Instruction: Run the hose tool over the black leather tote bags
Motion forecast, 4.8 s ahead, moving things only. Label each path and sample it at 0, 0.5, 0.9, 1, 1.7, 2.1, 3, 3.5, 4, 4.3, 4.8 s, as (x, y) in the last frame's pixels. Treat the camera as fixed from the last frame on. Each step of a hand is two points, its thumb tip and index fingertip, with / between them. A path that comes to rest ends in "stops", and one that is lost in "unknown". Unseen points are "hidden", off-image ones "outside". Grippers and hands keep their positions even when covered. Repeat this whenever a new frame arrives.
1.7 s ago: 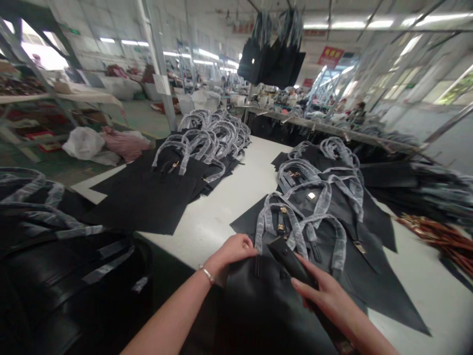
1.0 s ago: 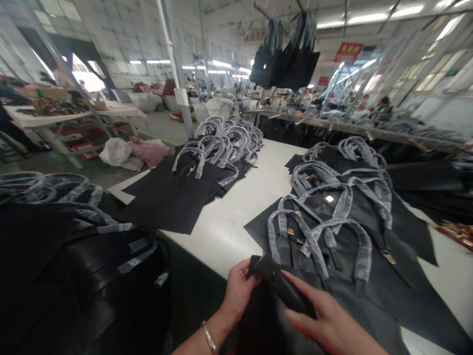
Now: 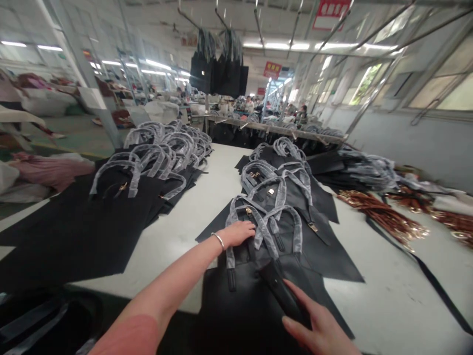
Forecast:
black hose tool: (285, 294) (295, 303) (278, 315) (280, 312) (275, 306) (280, 318) (277, 294) (275, 305) (318, 323) (346, 330) (360, 333)
black leather tote bag: (255, 316) (255, 316) outside outside outside outside outside outside (260, 350) (259, 345) (257, 336)
left hand: (247, 237)/(254, 240) (250, 280)/(244, 277) (248, 286)/(251, 297) (247, 285)/(251, 297) (236, 274)/(253, 298) (240, 274)/(251, 301) (258, 308)/(254, 285) (251, 307)/(251, 285) (218, 278)/(210, 280) unknown
right hand: (286, 316)/(282, 281) (301, 326)/(293, 289) (286, 338)/(273, 299) (282, 325)/(272, 291) (275, 317)/(268, 285) (283, 336)/(272, 299) (282, 324)/(278, 286) (279, 328)/(273, 291) (324, 341)/(316, 308) (354, 348)/(343, 316) outside/(355, 322)

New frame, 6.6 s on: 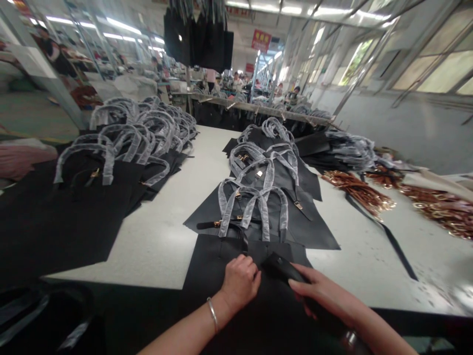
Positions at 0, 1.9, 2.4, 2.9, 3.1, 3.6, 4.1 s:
black hose tool: (290, 275) (268, 253) (235, 260) (244, 227) (266, 240) (296, 269) (305, 270)
black leather tote bag: (248, 306) (248, 306) (248, 306) (248, 306) (241, 293) (224, 292) (142, 266)
left hand: (257, 272)/(254, 277) (256, 295)/(252, 297) (257, 299)/(254, 298) (254, 290)/(255, 292) (234, 253)/(233, 241) (214, 227)/(204, 226) (223, 235)/(224, 224)
right hand: (286, 280)/(280, 266) (267, 261)/(268, 242) (233, 272)/(223, 265) (240, 236)/(240, 218) (265, 250)/(267, 231) (298, 281)/(299, 260) (304, 275)/(300, 262)

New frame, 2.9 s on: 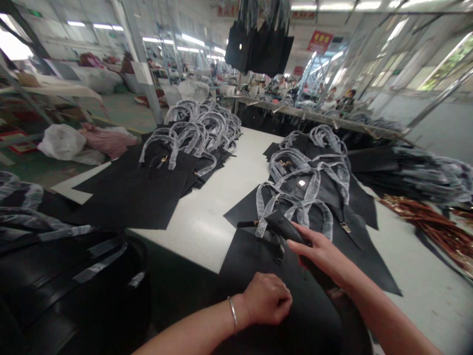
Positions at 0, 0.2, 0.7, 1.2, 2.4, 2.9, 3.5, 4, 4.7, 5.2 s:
black hose tool: (290, 234) (311, 254) (342, 298) (354, 303) (377, 290) (335, 278) (322, 268) (305, 259) (305, 259) (297, 257)
black leather tote bag: (275, 301) (274, 298) (258, 291) (195, 240) stops
black leather tote bag: hidden hidden hidden (316, 300) (316, 300) (316, 300) (304, 300) (293, 296) (290, 293) (287, 291)
left hand: (289, 301)/(288, 303) (271, 256)/(271, 245) (253, 226)/(244, 222) (262, 236)/(263, 226) (279, 261)/(284, 248) (290, 274)/(290, 256) (285, 262)/(293, 256) (282, 262)/(287, 232) (283, 264)/(286, 231) (268, 258)/(262, 246)
right hand: (287, 242)/(285, 224) (312, 264)/(310, 245) (347, 311)/(345, 289) (354, 308)/(347, 291) (371, 282)/(366, 278) (324, 273)/(316, 265) (318, 271)/(309, 257) (300, 257)/(293, 252) (301, 261)/(295, 259) (297, 263)/(290, 247)

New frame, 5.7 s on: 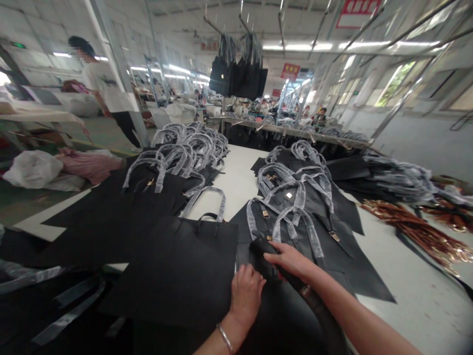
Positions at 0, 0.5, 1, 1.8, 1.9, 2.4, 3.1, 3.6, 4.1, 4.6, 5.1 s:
black hose tool: (272, 254) (277, 252) (289, 247) (399, 303) (394, 306) (367, 312) (341, 289) (330, 306) (327, 290) (321, 299) (322, 295)
black leather tote bag: (285, 314) (285, 310) (285, 312) (296, 330) (290, 332) (292, 331) (292, 331) (292, 331) (291, 330) (292, 333) (296, 335)
left hand: (261, 279)/(261, 281) (260, 269)/(249, 254) (268, 255)/(267, 253) (328, 275)/(329, 273) (323, 310)/(323, 296) (321, 328)/(323, 304) (306, 320)/(312, 308) (299, 304)/(303, 302) (280, 274)/(279, 273) (295, 288)/(295, 283) (305, 301)/(303, 293)
right hand: (266, 259)/(262, 255) (271, 253)/(267, 242) (287, 254)/(284, 238) (398, 310)/(390, 288) (394, 315)/(385, 295) (356, 300)/(350, 300) (336, 291)/(332, 276) (332, 321)/(318, 296) (327, 301)/(322, 276) (326, 313)/(311, 285) (330, 309)/(316, 283)

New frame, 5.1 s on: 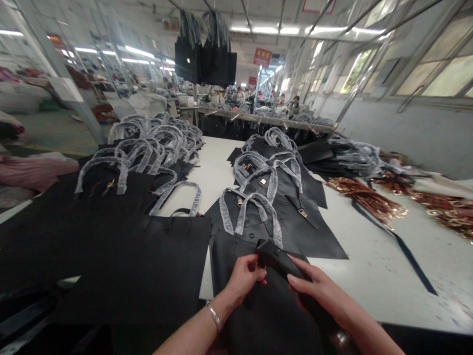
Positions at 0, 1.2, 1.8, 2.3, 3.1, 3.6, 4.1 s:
black hose tool: (284, 265) (302, 284) (311, 282) (313, 283) (313, 273) (282, 270) (273, 261)
left hand: (272, 274)/(271, 267) (285, 287)/(277, 266) (283, 283)/(277, 263) (283, 289)/(278, 264) (281, 269)/(271, 249) (237, 262)/(231, 242) (239, 263)/(228, 240)
right hand: (288, 275)/(281, 256) (304, 297)/(301, 277) (312, 293)/(309, 274) (313, 294)/(311, 277) (311, 281)/(310, 266) (279, 277)/(275, 262) (266, 268)/(261, 259)

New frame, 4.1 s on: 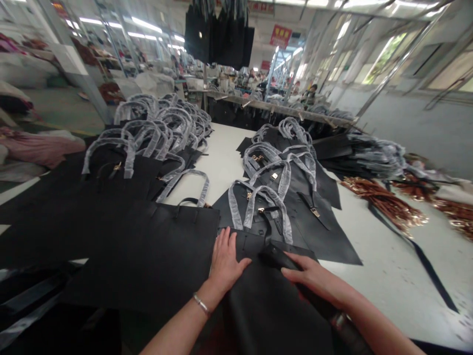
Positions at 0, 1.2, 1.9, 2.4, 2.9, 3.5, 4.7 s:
black hose tool: (285, 262) (307, 275) (320, 257) (342, 249) (289, 262) (288, 268) (272, 262)
black leather tote bag: (273, 301) (273, 301) (282, 304) (283, 302) (276, 301) (271, 300) (266, 297)
left hand: (246, 259)/(236, 234) (246, 258)/(240, 232) (251, 260)/(247, 246) (252, 259)/(246, 245) (250, 255)/(250, 250) (247, 254)/(248, 243) (251, 256)/(249, 243)
right hand: (278, 269)/(272, 258) (309, 282)/(301, 270) (314, 259)/(313, 247) (333, 252)/(333, 246) (282, 263)/(276, 255) (289, 280)/(284, 257) (271, 276)/(269, 250)

